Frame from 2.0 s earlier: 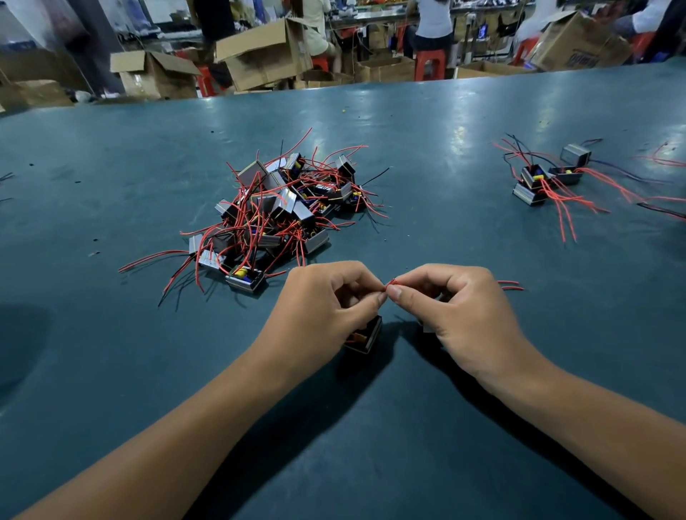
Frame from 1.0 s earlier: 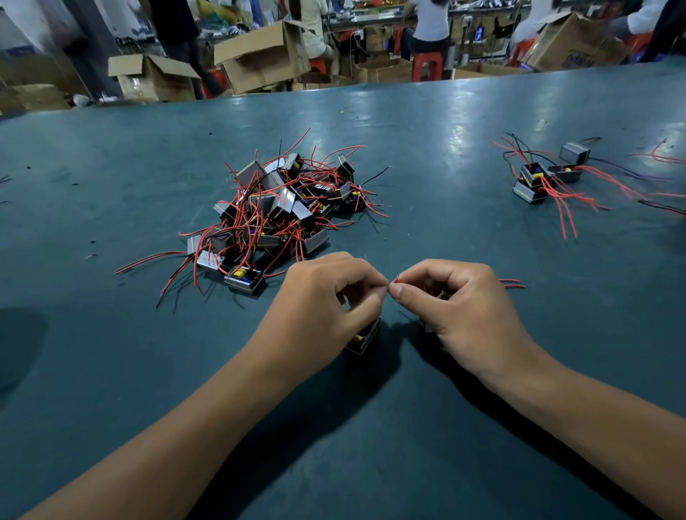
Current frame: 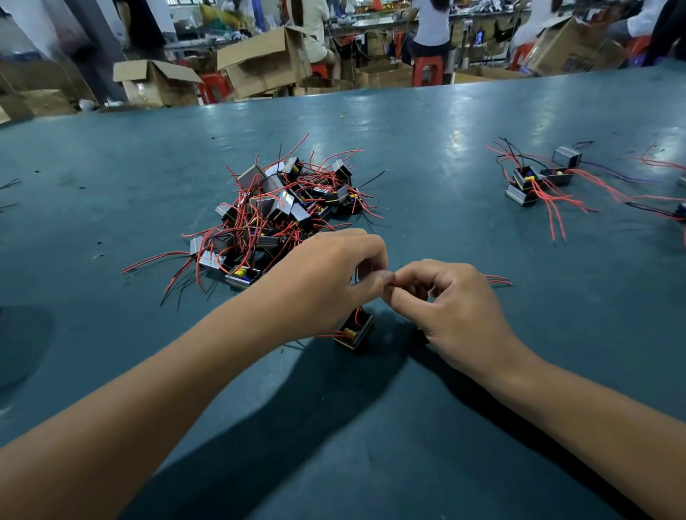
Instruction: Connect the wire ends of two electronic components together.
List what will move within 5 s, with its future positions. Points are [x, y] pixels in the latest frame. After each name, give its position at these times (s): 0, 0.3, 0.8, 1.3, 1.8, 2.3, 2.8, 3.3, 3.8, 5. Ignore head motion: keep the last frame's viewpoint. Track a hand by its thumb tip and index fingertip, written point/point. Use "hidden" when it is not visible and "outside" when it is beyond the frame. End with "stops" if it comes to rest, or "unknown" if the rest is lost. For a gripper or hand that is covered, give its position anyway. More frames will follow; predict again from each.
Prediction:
left hand: [389, 274]/[379, 278] [383, 273]/[374, 289] [369, 285]/[384, 280] [386, 272]/[384, 279] [363, 266]/[376, 276] [386, 279]/[374, 281] [381, 275]/[376, 278] [368, 283]/[356, 302] [381, 298]/[377, 300] [367, 285]/[362, 291]
right hand: [381, 286]/[384, 296] [378, 291]/[384, 301] [380, 292]/[384, 301] [377, 295]/[383, 303] [374, 297]/[380, 301] [375, 297]/[388, 305] [379, 299]/[383, 305] [376, 300]/[386, 311] [380, 295]/[384, 301] [382, 300]/[386, 295]

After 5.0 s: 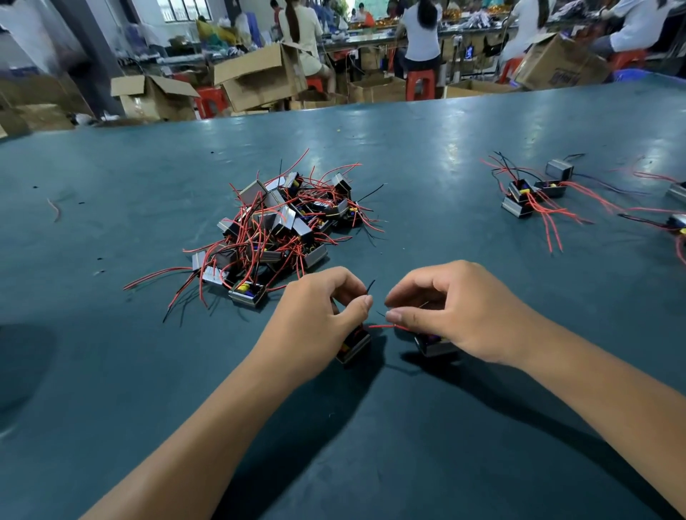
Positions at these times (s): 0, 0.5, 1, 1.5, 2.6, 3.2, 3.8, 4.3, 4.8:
small black module with red and black wires: [355, 345] [358, 346] [359, 347] [360, 350] [359, 353] [365, 349] stops
left hand: [370, 298]/[365, 304] [369, 297]/[369, 306] [378, 301]/[376, 315] [380, 302]/[378, 312] [379, 302]/[379, 311] [382, 302]/[388, 306] [382, 305]/[390, 306] stops
right hand: [386, 313]/[390, 308] [397, 310]/[404, 320] [397, 299]/[394, 303] [393, 296]/[391, 301] [388, 297]/[392, 305] [391, 292]/[395, 301] stops

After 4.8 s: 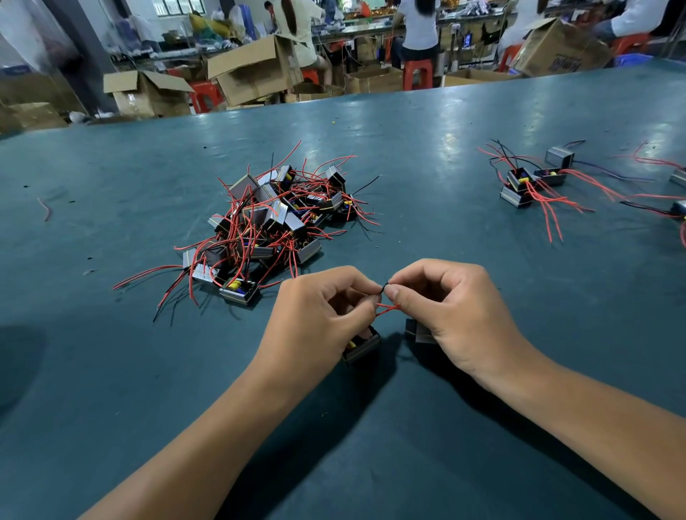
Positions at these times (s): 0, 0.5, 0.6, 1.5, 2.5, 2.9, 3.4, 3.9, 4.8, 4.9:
left hand: [371, 301]/[383, 301] [375, 303]/[389, 301] [375, 301]/[389, 300] [369, 285]/[383, 260] [394, 276]/[377, 296] [373, 274]/[371, 286] [368, 268]/[377, 279] [392, 279]/[378, 280] [374, 304]/[390, 297] [372, 307]/[390, 299]

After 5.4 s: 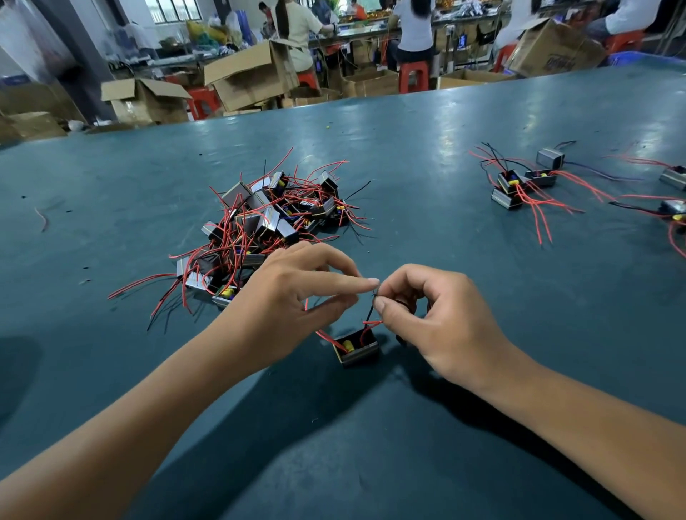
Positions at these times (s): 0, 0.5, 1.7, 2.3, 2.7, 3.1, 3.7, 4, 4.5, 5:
small black module with red and black wires: [356, 346] [357, 347] [358, 349] [354, 348] [338, 348] [351, 341] [353, 340] stops
small black module with red and black wires: [403, 340] [403, 343] [411, 329] [406, 338] [407, 333] [414, 336] [424, 319] [426, 316] [403, 321] [397, 323]
left hand: [352, 294]/[373, 282] [348, 274]/[362, 287] [363, 286]/[357, 309] [370, 303]/[368, 314] [359, 302]/[354, 313] [369, 319]/[360, 312] [363, 309]/[358, 308] [363, 306]/[360, 307] [368, 303]/[368, 305] [369, 306]/[371, 306]
right hand: [375, 302]/[381, 309] [373, 304]/[379, 314] [370, 311]/[374, 317] [377, 299]/[379, 306] [380, 295]/[382, 305] [392, 298]/[389, 289] [387, 298]/[393, 296] [388, 298]/[395, 301] [386, 293]/[389, 301] [384, 295]/[384, 305]

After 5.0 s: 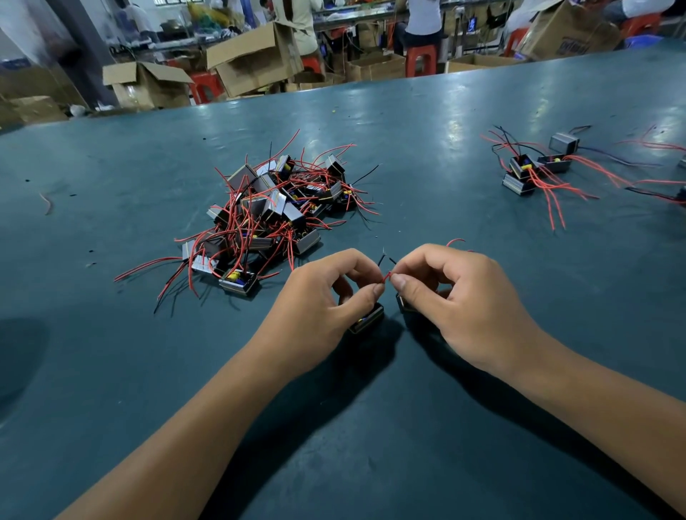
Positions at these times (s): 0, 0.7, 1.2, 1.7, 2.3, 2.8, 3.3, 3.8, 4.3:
small black module with red and black wires: [408, 305] [408, 306] [409, 305] [407, 305] [408, 310] [409, 312] [408, 314] [409, 319] [427, 300]
left hand: [380, 288]/[382, 288] [381, 289]/[383, 288] [380, 290]/[382, 290] [380, 290]/[382, 289] [384, 296]/[386, 293] [390, 270]/[390, 278] [379, 277]/[384, 278] [365, 280]/[373, 276] [392, 265]/[370, 299]
right hand: [395, 277]/[396, 286] [393, 276]/[394, 288] [395, 272]/[398, 287] [395, 271]/[396, 282] [393, 282]/[398, 288] [393, 282]/[396, 289] [393, 287]/[394, 293] [388, 291]/[393, 298] [393, 289]/[398, 297]

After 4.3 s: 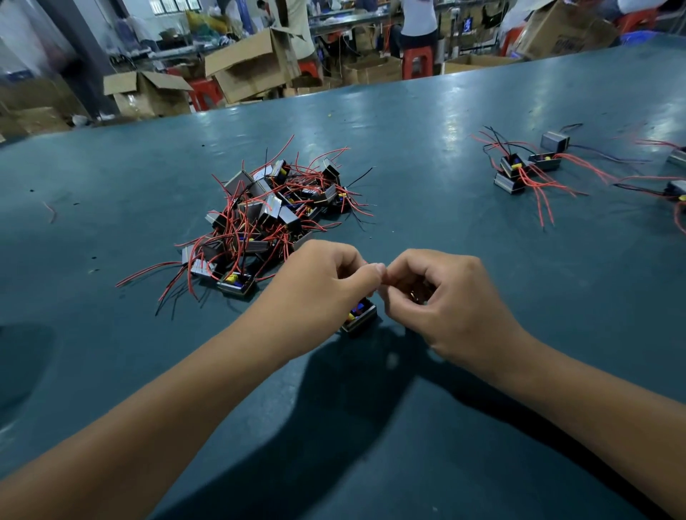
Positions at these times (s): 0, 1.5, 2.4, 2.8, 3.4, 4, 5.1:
small black module with red and black wires: [358, 315] [359, 318] [364, 314] [359, 316] [346, 317] [343, 310] [347, 316]
small black module with red and black wires: [416, 298] [416, 303] [418, 297] [421, 297] [408, 313] [399, 314] [405, 312]
left hand: [381, 265]/[361, 297] [369, 284]/[369, 299] [370, 296]/[372, 289] [371, 297]/[365, 300] [360, 283]/[357, 274] [366, 290]/[365, 289] [345, 275]/[352, 285]

